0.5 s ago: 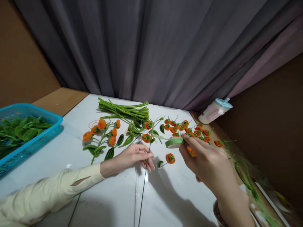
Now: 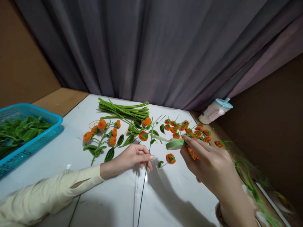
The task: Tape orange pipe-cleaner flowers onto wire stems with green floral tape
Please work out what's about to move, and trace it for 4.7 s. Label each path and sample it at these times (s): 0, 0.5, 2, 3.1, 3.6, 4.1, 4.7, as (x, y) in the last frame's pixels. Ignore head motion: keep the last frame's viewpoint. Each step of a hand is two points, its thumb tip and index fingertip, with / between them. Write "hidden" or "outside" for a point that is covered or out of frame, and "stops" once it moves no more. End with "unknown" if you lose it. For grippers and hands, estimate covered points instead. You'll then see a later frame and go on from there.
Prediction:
wire stem with orange flowers and leaves: (150, 145) (149, 146) (144, 149) (144, 147) (146, 144) stops
green floral tape roll: (175, 145) (173, 146) (152, 148) (149, 157) (162, 143) (166, 128) (168, 133)
left hand: (156, 157)/(149, 160) (156, 157)/(146, 159) (144, 163)/(139, 163) (142, 139)/(141, 142) (144, 143)/(149, 136) (167, 138)/(164, 130) (162, 136)/(161, 131)
right hand: (187, 144)/(182, 143) (183, 145)/(179, 142) (160, 146)/(153, 137) (161, 155)/(150, 145) (170, 143)/(163, 132) (175, 129)/(168, 117) (171, 133)/(170, 134)

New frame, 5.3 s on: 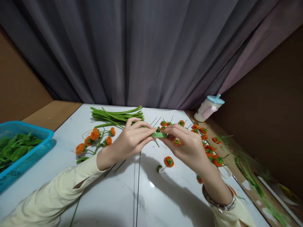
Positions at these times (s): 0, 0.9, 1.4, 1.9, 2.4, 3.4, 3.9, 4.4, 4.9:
green floral tape roll: (160, 135) (161, 142) (158, 143) (156, 142) (155, 140) (150, 140) (152, 141) (148, 138) (150, 137)
left hand: (154, 137)/(159, 131) (157, 142)/(154, 143) (159, 143)/(151, 146) (154, 136)/(151, 144) (154, 133)/(147, 147) (154, 135)/(149, 149) (153, 147)/(149, 153) (153, 140)/(148, 150) (149, 139)/(149, 148)
right hand: (162, 136)/(162, 138) (160, 141)/(160, 145) (158, 144)/(154, 146) (155, 144)/(157, 145) (154, 144)/(156, 144) (156, 141)/(149, 138) (158, 140)/(153, 140) (157, 141)/(147, 133) (155, 140)/(148, 128)

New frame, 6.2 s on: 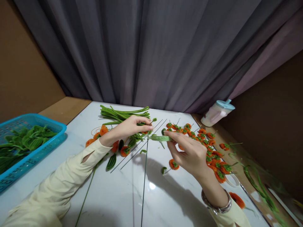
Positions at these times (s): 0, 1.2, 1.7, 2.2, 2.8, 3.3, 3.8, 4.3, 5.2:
green floral tape roll: (160, 138) (155, 136) (153, 138) (155, 139) (159, 140) (159, 143) (158, 144) (160, 145) (161, 146)
left hand: (155, 128)/(151, 132) (147, 126)/(146, 121) (144, 130)/(147, 134) (145, 131)/(151, 139) (156, 141)/(152, 142) (157, 141)/(154, 145) (157, 140)/(155, 145) (159, 146)/(155, 148) (158, 144)/(156, 150)
right hand: (171, 139)/(162, 134) (158, 139)/(159, 139) (155, 140)/(158, 141) (157, 141)/(160, 141) (156, 139)/(161, 140) (158, 146)/(156, 146) (159, 145)/(160, 149) (158, 151)/(159, 150) (164, 151)/(158, 148)

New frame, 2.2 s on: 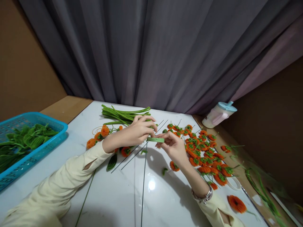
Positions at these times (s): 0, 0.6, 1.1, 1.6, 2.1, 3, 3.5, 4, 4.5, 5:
wire stem with orange flowers and leaves: (147, 145) (147, 146) (147, 148) (149, 147) (149, 151) stops
green floral tape roll: (156, 140) (161, 141) (161, 144) (160, 145) (163, 146) (163, 148) (159, 148) (164, 150) (163, 151) (164, 148)
left hand: (147, 131)/(153, 140) (158, 142)/(154, 143) (159, 142)/(156, 146) (159, 141)/(157, 146) (161, 147)/(157, 149) (160, 145)/(158, 151) (163, 156)/(158, 154) (163, 152)/(155, 155) (162, 152)/(156, 155) (162, 148)/(157, 154)
right hand: (158, 142)/(162, 142) (158, 140)/(163, 141) (160, 147)/(158, 147) (161, 147)/(162, 151) (160, 153)/(161, 151) (166, 152)/(160, 150) (167, 150)/(165, 155) (174, 144)/(161, 150) (168, 149)/(167, 155) (175, 140)/(165, 150)

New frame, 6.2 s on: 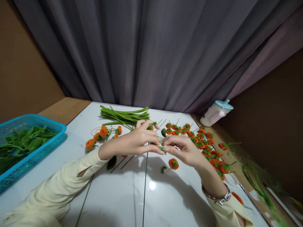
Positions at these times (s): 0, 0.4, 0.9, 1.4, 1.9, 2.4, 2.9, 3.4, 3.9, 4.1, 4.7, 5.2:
wire stem with orange flowers and leaves: (148, 153) (150, 151) (150, 152) (150, 152) (151, 152) (153, 150) (153, 150) (153, 151) (153, 150) (152, 151) stops
green floral tape roll: (162, 148) (164, 147) (164, 148) (163, 147) (162, 147) (163, 145) (166, 148) (167, 147) (166, 148) (167, 149) (166, 147) (164, 142)
left hand: (162, 153)/(159, 154) (161, 148)/(157, 151) (161, 151)/(158, 153) (161, 149)/(160, 151) (160, 155)/(163, 150) (162, 153)/(167, 143) (162, 145)/(166, 147) (161, 144)/(165, 148) (157, 142)/(165, 150) (157, 142)/(164, 150) (165, 150)/(164, 147) (165, 148)/(163, 146)
right hand: (164, 147)/(164, 154) (168, 146)/(168, 153) (167, 146)/(169, 152) (164, 148)/(166, 153) (164, 151)/(166, 157) (168, 145)/(168, 155) (168, 149)/(168, 156) (163, 146)/(168, 152) (170, 145)/(170, 155) (173, 143)/(169, 155) (167, 144)/(167, 153) (167, 143)/(167, 151)

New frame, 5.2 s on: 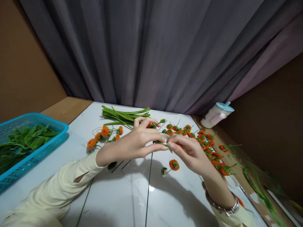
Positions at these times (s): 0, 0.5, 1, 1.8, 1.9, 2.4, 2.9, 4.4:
wire stem with orange flowers and leaves: (152, 153) (154, 151) (157, 147) (156, 148) (155, 148) (154, 146) (151, 145) (150, 143)
green floral tape roll: (166, 143) (163, 145) (165, 143) (165, 144) (164, 144) (157, 149) (154, 149) (153, 148)
left hand: (166, 149)/(164, 147) (163, 151)/(167, 145) (156, 143)/(145, 151) (160, 157)/(155, 165) (160, 157)/(155, 164) (158, 152)/(155, 160) (155, 149)/(152, 155) (152, 147)/(150, 154)
right hand: (169, 143)/(169, 152) (168, 144)/(171, 153) (171, 144)/(176, 154) (171, 145)/(175, 155) (172, 146)/(173, 156) (162, 150)/(162, 160) (158, 147)/(157, 157) (156, 147)/(156, 157)

